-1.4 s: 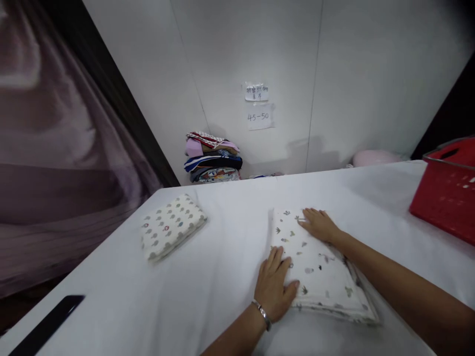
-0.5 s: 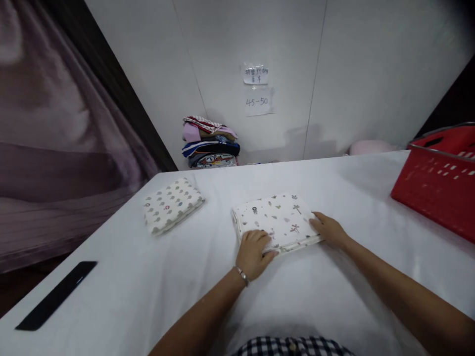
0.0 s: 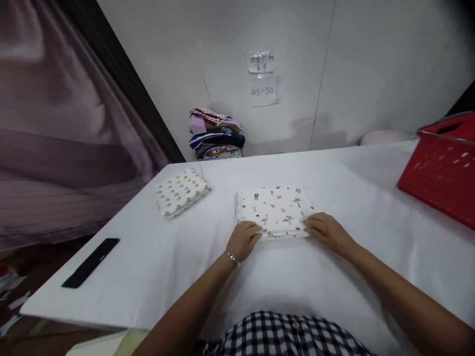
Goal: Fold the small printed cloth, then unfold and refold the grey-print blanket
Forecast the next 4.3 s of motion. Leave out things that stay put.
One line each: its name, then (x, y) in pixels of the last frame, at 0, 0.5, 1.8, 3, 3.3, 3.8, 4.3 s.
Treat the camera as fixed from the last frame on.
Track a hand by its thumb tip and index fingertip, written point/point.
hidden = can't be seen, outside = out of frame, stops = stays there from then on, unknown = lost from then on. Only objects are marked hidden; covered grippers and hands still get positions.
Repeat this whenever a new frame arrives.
white blanket with small grey plant and animal prints: (273, 211) (276, 213) (273, 216) (281, 212) (281, 211) (282, 207) (279, 205)
left hand: (261, 235)/(264, 231) (260, 230)/(261, 230) (242, 235)/(242, 237) (239, 221)/(239, 218) (237, 209)/(239, 198) (246, 221)/(249, 216) (249, 225)/(251, 215)
right hand: (309, 229)/(303, 226) (309, 226)/(301, 227) (308, 240)/(300, 234) (298, 236)/(290, 226) (272, 256)/(263, 241) (304, 243)/(295, 234) (293, 242)/(287, 232)

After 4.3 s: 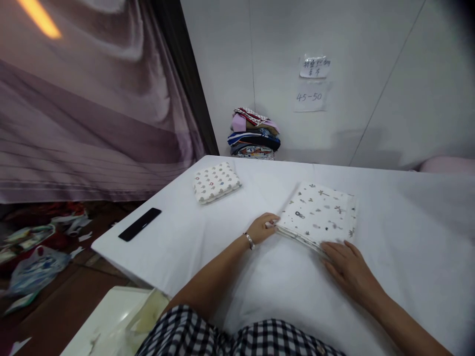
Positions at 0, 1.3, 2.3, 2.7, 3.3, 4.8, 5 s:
white blanket with small grey plant and animal prints: (318, 218) (318, 220) (319, 220) (318, 219) (318, 220) (321, 229) (319, 228)
left hand: (277, 229)/(281, 219) (275, 229)/(280, 226) (275, 231)/(278, 228) (273, 231)/(277, 228) (276, 237)/(281, 236) (311, 242)/(313, 226) (311, 242)/(313, 226)
right hand: (325, 261)/(319, 248) (305, 242)/(300, 239) (307, 244)/(300, 241) (328, 257)/(320, 250) (345, 268)/(334, 258) (347, 211)/(347, 216) (340, 207)/(343, 212)

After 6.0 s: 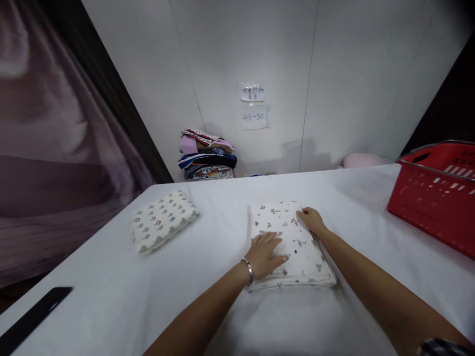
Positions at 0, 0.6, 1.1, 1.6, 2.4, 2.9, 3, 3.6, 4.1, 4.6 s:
white blanket with small grey plant and animal prints: (288, 243) (288, 243) (289, 246) (302, 244) (300, 249) (304, 251) (304, 251) (298, 250) stops
left hand: (288, 261)/(285, 242) (313, 294)/(316, 275) (272, 272)/(265, 253) (249, 236)/(246, 227) (252, 251)/(249, 251) (278, 239)/(274, 226) (277, 239)/(274, 227) (268, 210)/(270, 208) (268, 205)/(269, 206) (289, 228)/(283, 214)
right hand: (298, 211)/(300, 216) (299, 217)/(304, 206) (327, 251)/(323, 233) (333, 280)/(327, 266) (343, 306)/(328, 294) (297, 249)/(295, 230) (298, 243)/(297, 227) stops

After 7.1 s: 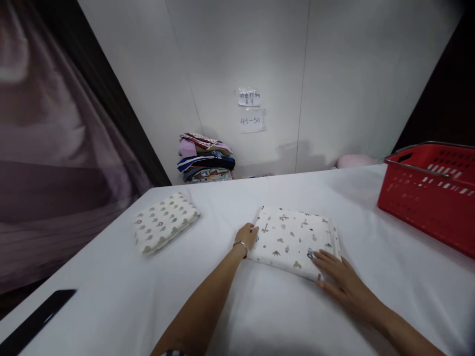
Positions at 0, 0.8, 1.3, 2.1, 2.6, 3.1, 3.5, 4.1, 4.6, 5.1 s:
white blanket with small grey plant and animal prints: (295, 239) (305, 240) (306, 253) (306, 253) (305, 253) (301, 254) (299, 249) (304, 255) stops
left hand: (256, 226)/(254, 226) (263, 228)/(257, 227) (255, 250)/(257, 250) (256, 254)/(258, 255) (264, 252)/(261, 249) (260, 252)/(259, 253) (279, 278)/(277, 284) (282, 270)/(277, 280) (278, 257)/(276, 259) (276, 258)/(279, 261)
right hand: (321, 281)/(312, 258) (283, 286)/(271, 263) (331, 323)/(311, 300) (284, 276)/(278, 269) (282, 277)/(275, 267) (318, 307)/(297, 286) (332, 287)/(314, 276) (278, 251)/(282, 252) (281, 249)/(280, 251) (277, 250)/(281, 253)

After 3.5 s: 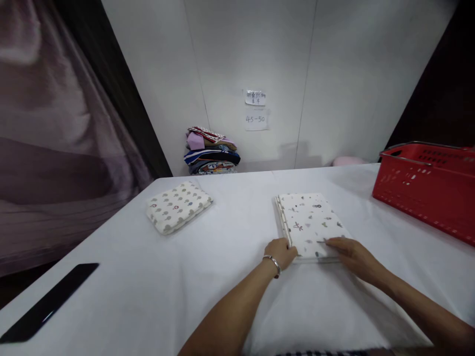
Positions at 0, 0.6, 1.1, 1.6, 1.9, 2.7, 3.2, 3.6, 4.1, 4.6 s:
left hand: (293, 249)/(290, 255) (295, 241)/(292, 249) (289, 234)/(288, 236) (288, 234)/(291, 237) (288, 234)/(290, 237) (287, 234)/(290, 237) (288, 236)/(292, 237) (286, 232)/(287, 230) (290, 229)/(289, 231) (285, 222)/(288, 231)
right hand: (339, 253)/(323, 246) (290, 227)/(293, 229) (293, 226)/(292, 228) (289, 227)/(292, 230) (290, 227)/(292, 230) (292, 226)/(292, 229) (286, 224)/(292, 229) (291, 223)/(296, 229) (292, 223)/(295, 227) (288, 224)/(290, 225)

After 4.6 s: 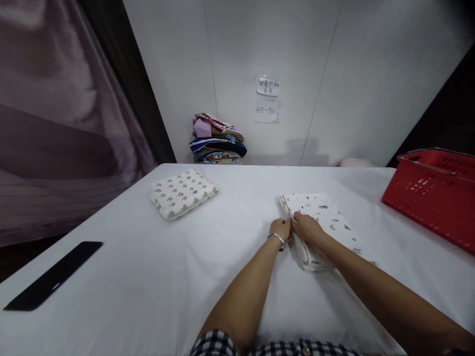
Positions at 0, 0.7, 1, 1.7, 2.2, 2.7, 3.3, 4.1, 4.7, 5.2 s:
white blanket with small grey plant and animal prints: (321, 228) (322, 227) (333, 226) stops
left hand: (290, 219)/(292, 229) (292, 227)/(291, 228) (311, 238)/(310, 244) (287, 221)/(292, 223) (289, 222)/(291, 224) (285, 224)/(288, 226) stops
right hand: (293, 222)/(294, 222) (321, 265)/(307, 252) (375, 263)/(358, 253) (364, 262)/(353, 246) stops

